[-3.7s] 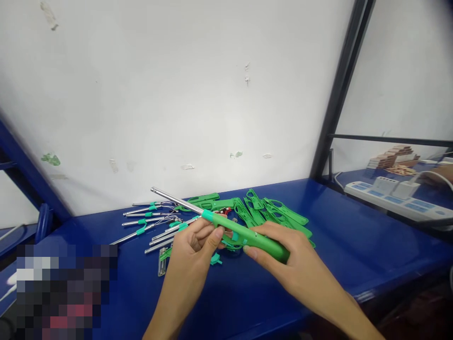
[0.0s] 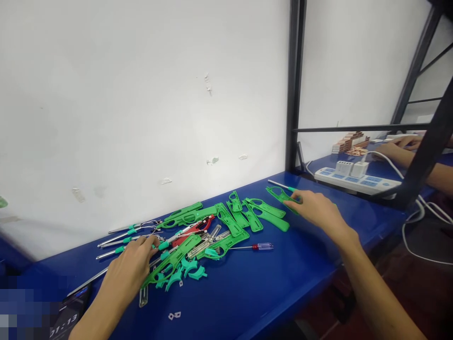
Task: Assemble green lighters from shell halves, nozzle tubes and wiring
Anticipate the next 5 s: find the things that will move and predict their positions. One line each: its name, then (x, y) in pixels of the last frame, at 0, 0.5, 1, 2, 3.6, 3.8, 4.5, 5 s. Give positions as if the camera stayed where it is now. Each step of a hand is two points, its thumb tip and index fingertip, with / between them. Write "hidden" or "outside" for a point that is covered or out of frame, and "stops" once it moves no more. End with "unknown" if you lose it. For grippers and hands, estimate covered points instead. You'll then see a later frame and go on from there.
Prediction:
green shell half, hollow side up: (283, 197) (292, 210) stops
green shell half, smooth side up: (271, 218) (271, 218) (271, 218) (260, 215) (262, 222) stops
green shell half, ribbed interior: (253, 219) (253, 219) (253, 219) (253, 219) (239, 311) (237, 311) (235, 310) (234, 308)
metal nozzle tube with teal collar and wires: hidden (153, 243) (151, 236) (155, 235) outside outside outside outside
left hand: (148, 246)/(156, 250) (137, 255)/(153, 247) (136, 249)/(150, 237) (140, 247)/(152, 237) outside/(171, 337) outside/(173, 338) outside/(192, 322) outside/(191, 333)
right hand: (285, 201)/(291, 205) (276, 211)/(279, 205) (278, 210)/(282, 205) (260, 225)/(264, 219) (251, 282)/(260, 291) (250, 279)/(259, 289) (253, 318)/(248, 296) (252, 315)/(248, 296)

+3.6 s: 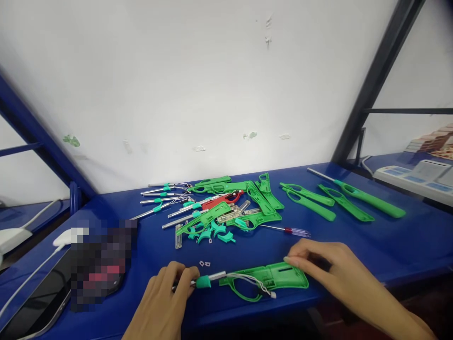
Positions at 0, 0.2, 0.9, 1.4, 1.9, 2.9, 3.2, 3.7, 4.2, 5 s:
left hand: (174, 296)/(199, 277) (182, 294)/(201, 278) (207, 287)/(221, 272) (204, 285)/(219, 281) (206, 286)/(219, 278) (216, 288)/(229, 274) (242, 273)/(251, 276) (245, 272)/(251, 275) (240, 270)/(252, 274) (248, 266)/(258, 255)
right hand: (284, 258)/(291, 269) (284, 255)/(290, 266) (280, 289)/(276, 269) (280, 286)/(276, 269) (266, 281)/(262, 279) (268, 273)/(262, 273) (268, 272)/(261, 272) (268, 272)/(263, 272) (266, 271)/(261, 271) (266, 275)/(263, 275)

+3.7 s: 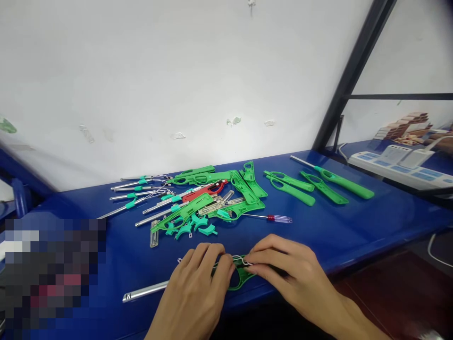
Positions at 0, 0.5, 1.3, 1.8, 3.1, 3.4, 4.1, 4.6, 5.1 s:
metal nozzle tube with teal collar and wires: (177, 281) (175, 282) (171, 292) (186, 270) (179, 269) (179, 268) (180, 267) (183, 262) (183, 262)
teal plastic trigger: (208, 230) (208, 230) (208, 230) (209, 230) (225, 271) (226, 268) (233, 266) (235, 264) (236, 262)
left hand: (226, 266)/(231, 268) (220, 264)/(233, 267) (228, 260)/(239, 247) (194, 227)/(201, 225) (216, 266)/(236, 266) (190, 267)/(219, 262) (206, 266)/(223, 270) (209, 261)/(229, 261) (203, 258)/(228, 256)

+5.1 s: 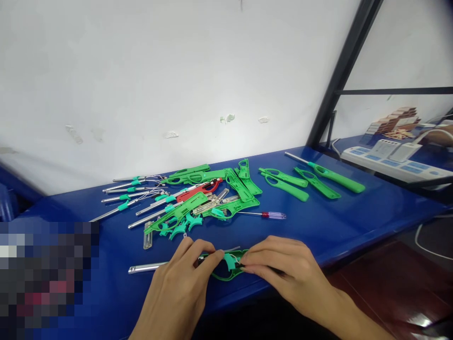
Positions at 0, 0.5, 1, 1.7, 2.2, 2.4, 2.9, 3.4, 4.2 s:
left hand: (197, 258)/(222, 255) (205, 259)/(225, 255) (206, 256)/(224, 252) (200, 254)/(221, 247) (204, 252)/(221, 253) (205, 253)/(222, 253) (204, 257)/(225, 252) (202, 256)/(223, 255) (223, 269)/(228, 261)
right hand: (246, 266)/(239, 266) (246, 266)/(237, 261) (228, 271)/(222, 254) (229, 267)/(223, 256) (230, 265)/(222, 256) (231, 263)/(223, 255) (230, 259)/(224, 254) (231, 266)/(223, 254) (252, 261)/(241, 266)

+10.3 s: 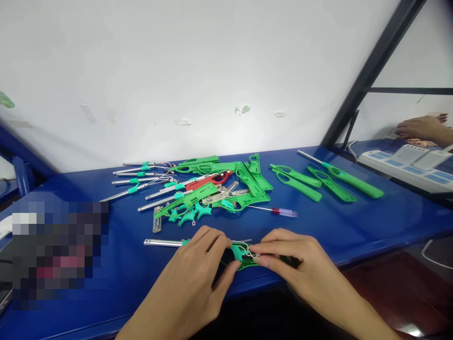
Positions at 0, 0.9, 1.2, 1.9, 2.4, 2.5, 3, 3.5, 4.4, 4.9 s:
green shell half, ribbed interior: (249, 257) (249, 257) (249, 258) (250, 258) (255, 251) stops
metal nozzle tube with teal collar and wires: (186, 243) (187, 243) (187, 243) (187, 243) (195, 244) (196, 244) (199, 243) (197, 248) (192, 251) (192, 252)
left hand: (232, 261)/(235, 257) (231, 258)/(234, 256) (232, 256)/(237, 255) (232, 257)/(237, 260) (223, 253)/(234, 235) (222, 252)/(231, 233) (200, 242)/(214, 246) (220, 241)/(221, 251) (219, 244)/(237, 239) (220, 243)/(236, 241)
right hand: (254, 257)/(241, 249) (255, 257)/(242, 249) (255, 258)/(240, 252) (258, 271)/(254, 270) (262, 259)/(259, 260) (263, 258)/(260, 258) (264, 257)/(261, 257) (264, 240)/(248, 226) (249, 233)/(241, 239) (258, 237)/(241, 242)

